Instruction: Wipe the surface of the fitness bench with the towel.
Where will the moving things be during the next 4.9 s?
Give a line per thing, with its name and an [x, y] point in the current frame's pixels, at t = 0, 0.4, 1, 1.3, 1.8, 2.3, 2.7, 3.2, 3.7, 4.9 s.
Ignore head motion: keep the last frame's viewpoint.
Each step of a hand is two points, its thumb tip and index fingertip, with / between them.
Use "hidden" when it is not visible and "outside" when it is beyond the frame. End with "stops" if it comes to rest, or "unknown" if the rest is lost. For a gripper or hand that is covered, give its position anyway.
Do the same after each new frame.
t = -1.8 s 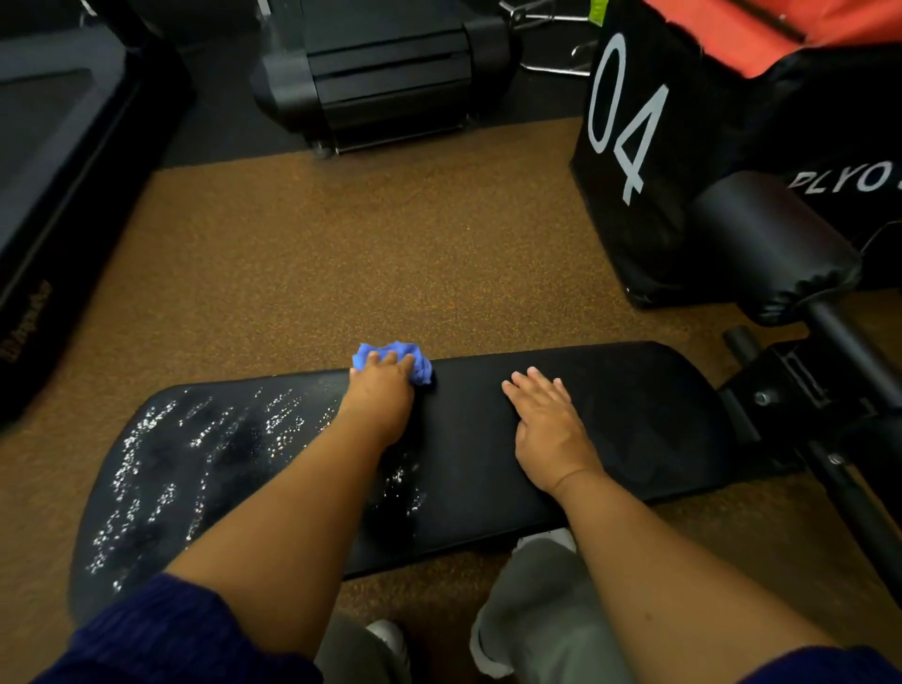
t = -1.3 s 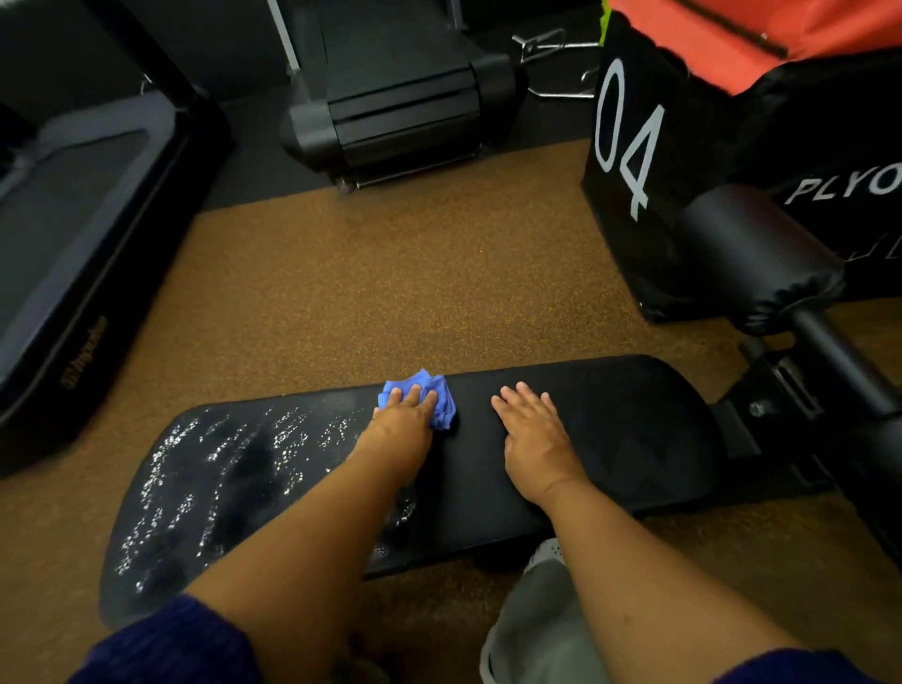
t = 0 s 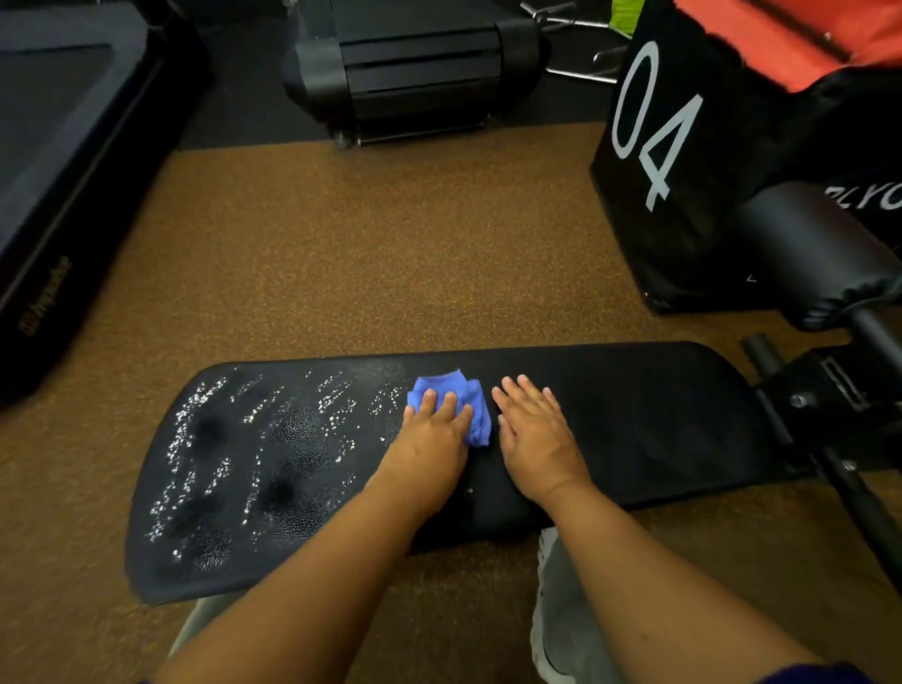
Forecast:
blue towel: [450, 406] [460, 485] [444, 385] [465, 511] [448, 393] [439, 376] [391, 361] [396, 385] [393, 427] [425, 403]
left hand: [458, 439]/[465, 406] [454, 545]/[458, 523] [448, 412]/[456, 376] [462, 546]/[470, 520] [465, 418]/[463, 376] [332, 403]/[336, 364] [327, 428]/[326, 384] stops
right hand: [504, 414]/[497, 389] [504, 412]/[496, 385] [503, 413]/[497, 393] [505, 412]/[497, 387] [509, 409]/[497, 381] [414, 401]/[415, 359] [377, 370]/[373, 338] [397, 417]/[382, 390] [400, 461]/[376, 437] [431, 429]/[414, 400]

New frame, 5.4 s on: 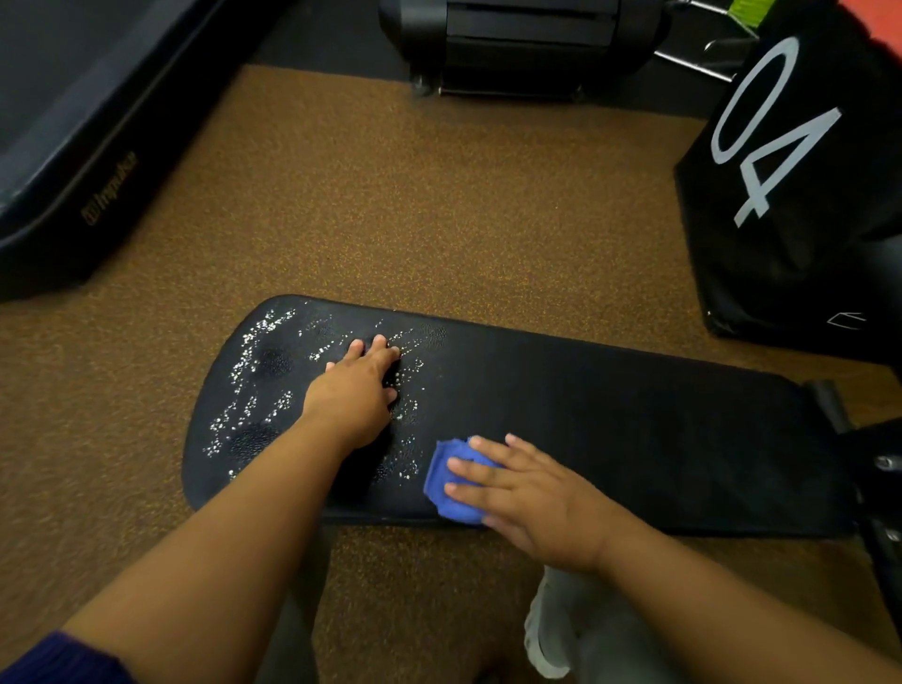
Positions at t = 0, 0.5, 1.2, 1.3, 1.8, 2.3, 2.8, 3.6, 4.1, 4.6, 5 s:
blue towel: [459, 479] [529, 387] [513, 341] [492, 329] [439, 319] [448, 328] [448, 345] [412, 498] [431, 449] [412, 312] [490, 319]
left hand: [390, 387]/[396, 343] [391, 384]/[396, 340] [390, 384]/[396, 339] [391, 384]/[396, 340] [381, 385]/[376, 346] [366, 392]/[364, 357] stops
right hand: [487, 515]/[453, 486] [532, 418]/[520, 383] [512, 326]/[521, 323] [491, 323]/[499, 320] [429, 340]/[430, 306] [438, 354]/[438, 319] [445, 373]/[440, 339] [435, 540]/[399, 509] [454, 482]/[424, 452] [401, 321]/[404, 293] [496, 336]/[493, 326]

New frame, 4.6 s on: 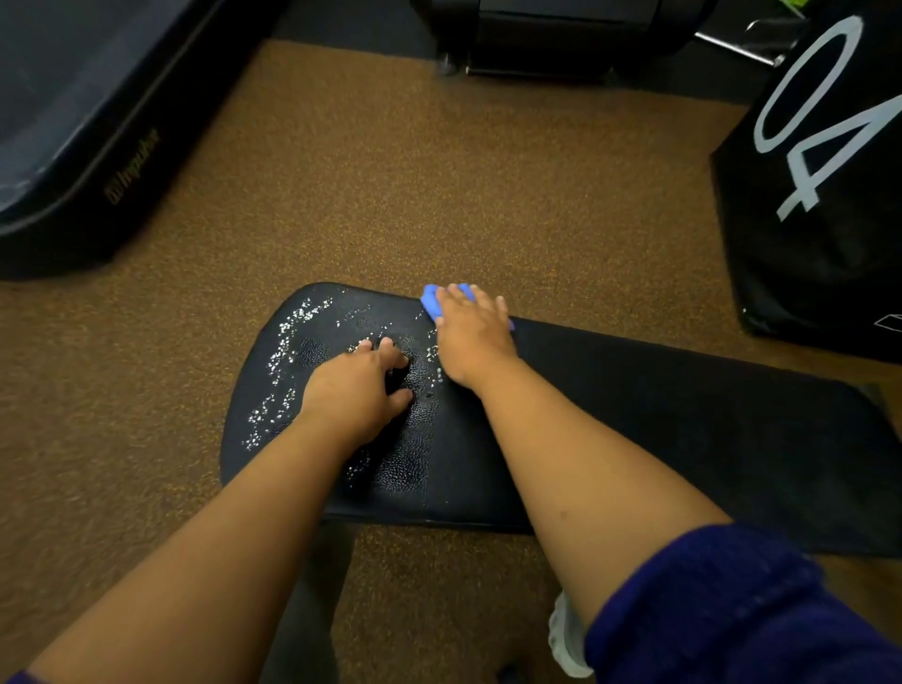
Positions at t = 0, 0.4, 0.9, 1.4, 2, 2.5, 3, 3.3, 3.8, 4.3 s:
blue towel: [454, 305] [534, 313] [428, 311] [437, 305] [465, 375] [450, 434] [441, 479] [544, 457] [447, 471] [434, 301]
left hand: [411, 389]/[404, 352] [412, 388]/[405, 349] [412, 387]/[407, 351] [412, 387]/[407, 351] [410, 387]/[403, 353] [410, 388]/[403, 353] [411, 388]/[405, 353] [413, 388]/[404, 353] [411, 388]/[404, 351] [356, 374]/[355, 331]
right hand: [443, 313]/[445, 284] [541, 331]/[536, 321] [431, 309]/[416, 290] [424, 327]/[417, 294] [484, 405]/[455, 386] [470, 471]/[437, 451] [462, 528]/[422, 493] [569, 501]/[532, 463] [470, 511]/[431, 477] [437, 315]/[424, 287]

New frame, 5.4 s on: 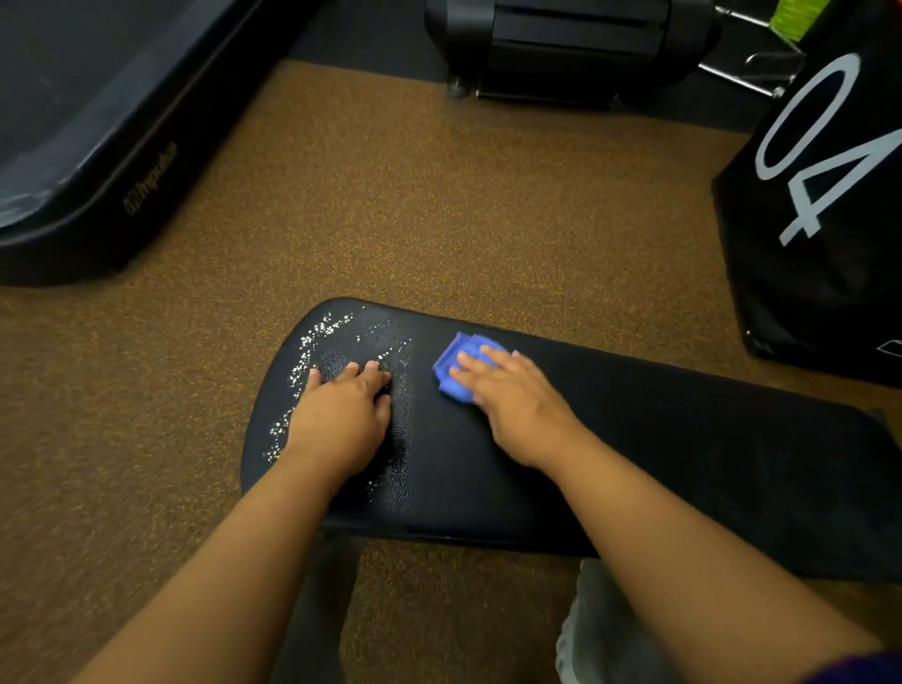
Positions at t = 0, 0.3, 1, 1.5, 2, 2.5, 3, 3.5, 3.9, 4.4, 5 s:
blue towel: [468, 365] [461, 342] [479, 323] [403, 351] [461, 382] [481, 435] [466, 525] [402, 462] [415, 360] [394, 325] [348, 301]
left hand: [387, 389]/[388, 364] [387, 390]/[388, 367] [390, 391]/[388, 361] [366, 391]/[371, 361] [364, 390]/[365, 360] [355, 399]/[364, 364] [356, 404]/[362, 367] [364, 386]/[367, 348] [396, 365]/[393, 329] [426, 340]/[416, 302] [378, 304]/[365, 291]
right hand: [483, 395]/[456, 365] [462, 375]/[444, 343] [485, 334]/[476, 321] [410, 390]/[392, 367] [457, 410]/[438, 384] [491, 474]/[462, 445] [484, 551]/[451, 550] [400, 466]/[379, 431] [461, 347]/[452, 313] [475, 369]/[469, 338] [474, 369]/[468, 336]

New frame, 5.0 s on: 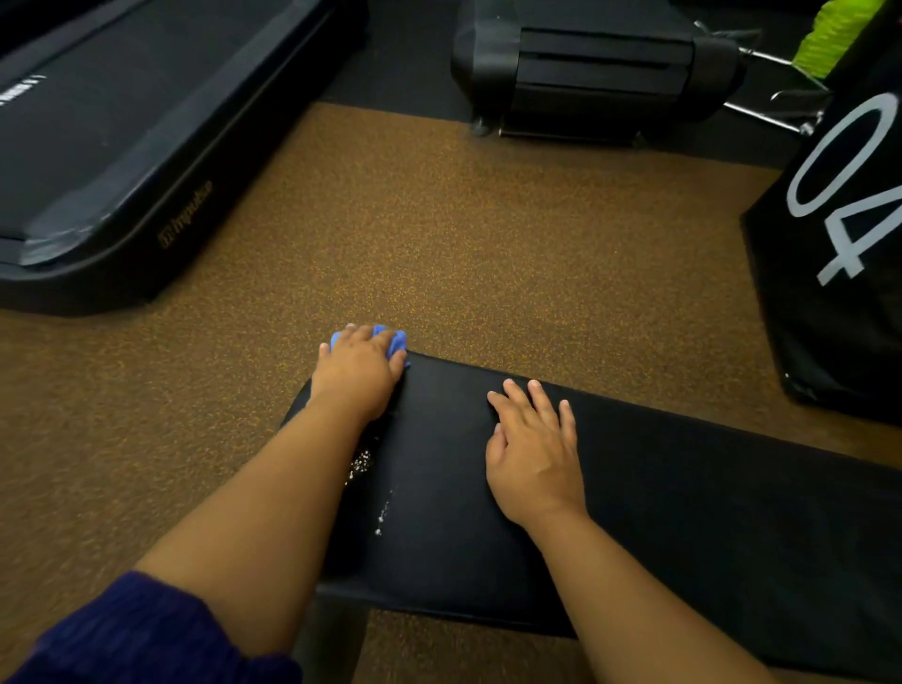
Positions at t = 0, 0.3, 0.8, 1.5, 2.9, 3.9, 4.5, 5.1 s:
blue towel: [369, 346] [409, 360] [343, 349] [390, 399] [413, 384] [286, 436] [393, 445] [302, 398]
left hand: [400, 350]/[387, 335] [436, 385]/[434, 356] [364, 359]/[348, 339] [423, 409]/[411, 364] [442, 407]/[443, 365] [287, 414]/[274, 430] [416, 480]/[402, 444] [305, 401]/[297, 402]

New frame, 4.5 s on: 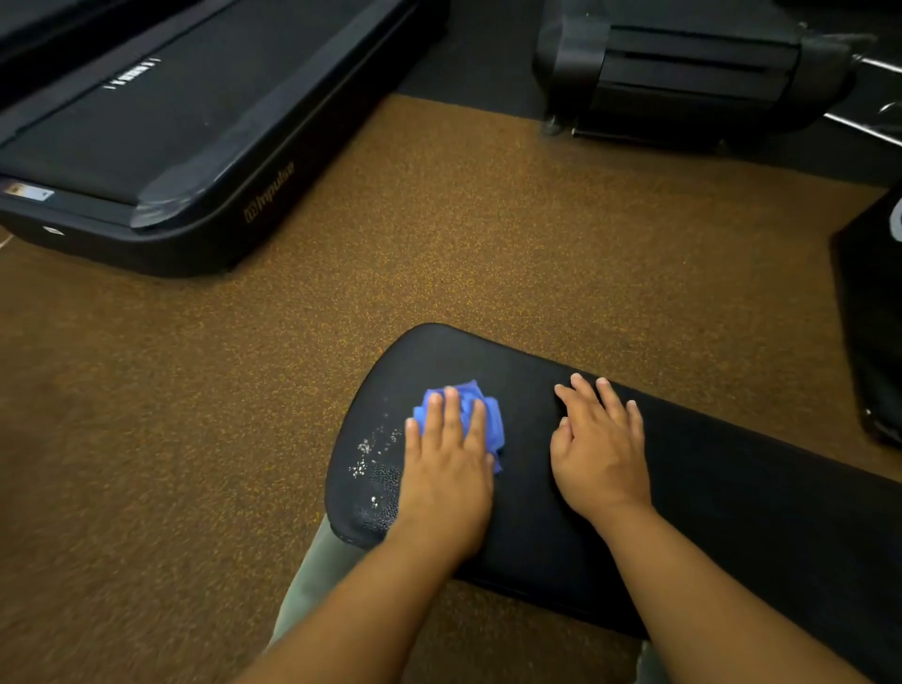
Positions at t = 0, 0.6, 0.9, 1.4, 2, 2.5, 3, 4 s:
blue towel: [459, 423] [377, 369] [383, 454] [406, 349] [357, 437] [457, 521] [412, 352] [466, 396]
left hand: [480, 459]/[466, 425] [381, 372]/[371, 372] [409, 494]/[397, 461] [428, 358]/[416, 322] [374, 449]/[360, 406] [485, 580]/[500, 522] [435, 367]/[428, 328] [366, 415]/[367, 376]
right hand: [566, 420]/[562, 385] [565, 420]/[562, 385] [565, 419]/[562, 383] [566, 420]/[561, 385] [565, 418]/[561, 383] [566, 421]/[562, 385] [566, 419]/[562, 383] [435, 403]/[457, 342]

